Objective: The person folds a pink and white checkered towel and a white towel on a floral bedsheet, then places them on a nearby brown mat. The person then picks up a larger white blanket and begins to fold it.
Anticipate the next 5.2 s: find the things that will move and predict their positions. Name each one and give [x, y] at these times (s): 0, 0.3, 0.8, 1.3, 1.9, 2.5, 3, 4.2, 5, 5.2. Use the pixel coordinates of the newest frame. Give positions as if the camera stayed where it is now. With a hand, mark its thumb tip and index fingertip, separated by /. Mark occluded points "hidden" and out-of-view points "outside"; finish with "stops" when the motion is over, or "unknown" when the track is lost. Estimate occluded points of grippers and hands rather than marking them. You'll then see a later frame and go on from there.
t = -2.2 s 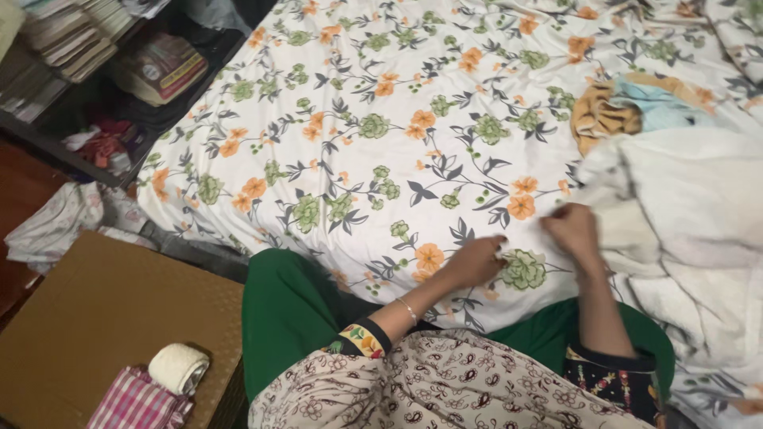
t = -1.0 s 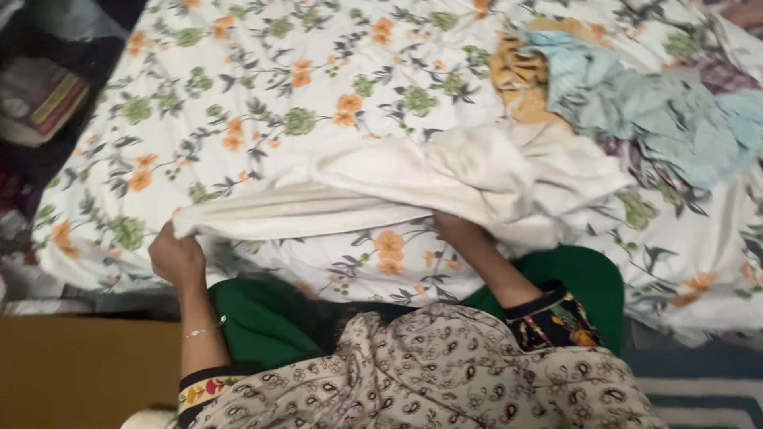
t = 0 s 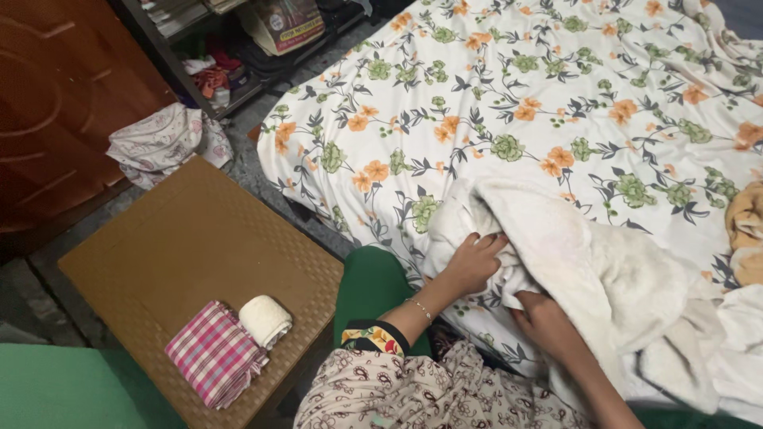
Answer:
large white towel: [572, 274] [580, 275] [582, 273] [586, 280] [613, 280] [487, 219] [527, 236] [540, 225] [561, 210] [570, 226]
left hand: [489, 271]/[490, 269] [459, 242]/[465, 235] [449, 249]/[460, 231] [487, 243]/[502, 224] [442, 201]/[444, 180] [454, 194]/[444, 187] [433, 191]/[433, 208] [429, 206]/[415, 197] [418, 209]/[404, 190] [452, 225]/[430, 190]
right hand: [514, 312]/[516, 301] [550, 300]/[567, 288] [568, 300]/[580, 286] [610, 310]/[638, 281] outside [500, 144]/[509, 101] [526, 338]/[533, 278] [526, 304]/[542, 263] [752, 289]/outside [670, 285]/[718, 271]

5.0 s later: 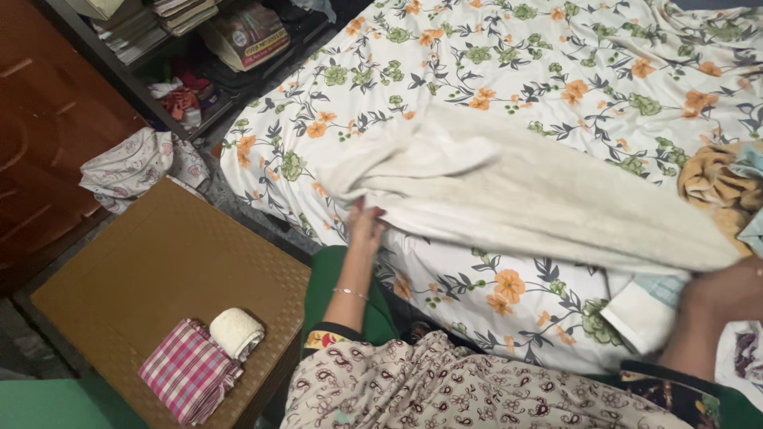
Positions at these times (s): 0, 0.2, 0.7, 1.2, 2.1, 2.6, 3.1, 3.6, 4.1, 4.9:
large white towel: [513, 197] [521, 211] [514, 208] [526, 210] [520, 214] [528, 215] [529, 213] [509, 224] [527, 218] [531, 215]
left hand: [377, 211]/[363, 193] [409, 223]/[386, 190] [394, 214]/[388, 207] [387, 206]/[366, 206] [375, 205]/[367, 197] [397, 216]/[358, 191] [365, 199]/[362, 199] [357, 196]/[349, 188] [411, 223]/[402, 198] [435, 236]/[432, 214]
right hand: [697, 253]/[739, 258] [620, 258]/[661, 240] [511, 261]/[510, 253] [603, 256]/[606, 249] [508, 267]/[503, 258] [494, 278]/[512, 274] [522, 254]/[530, 248] [629, 232]/[623, 233] [469, 288]/[461, 268] [450, 287]/[457, 277]

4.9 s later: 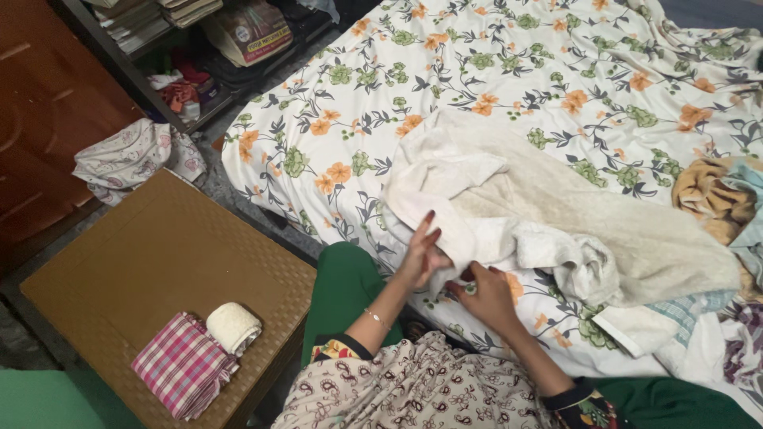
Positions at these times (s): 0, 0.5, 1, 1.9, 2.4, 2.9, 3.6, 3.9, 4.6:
large white towel: [536, 214] [538, 214] [535, 218] [536, 228] [526, 219] [532, 230] [505, 224] [526, 226] [533, 237]
left hand: [440, 234]/[437, 212] [433, 231]/[428, 220] [390, 222]/[390, 215] [384, 223]/[383, 210] [353, 252]/[356, 238] [373, 222]/[367, 214] [275, 206]/[261, 168] [316, 214]/[312, 200] [381, 229]/[341, 218]
right hand: [454, 284]/[461, 275] [493, 269]/[489, 258] [488, 303]/[491, 294] [493, 327]/[488, 318] [593, 280]/[588, 266] [680, 271]/[684, 261] [680, 267]/[682, 259] [707, 266]/[709, 261] [623, 274]/[624, 271]

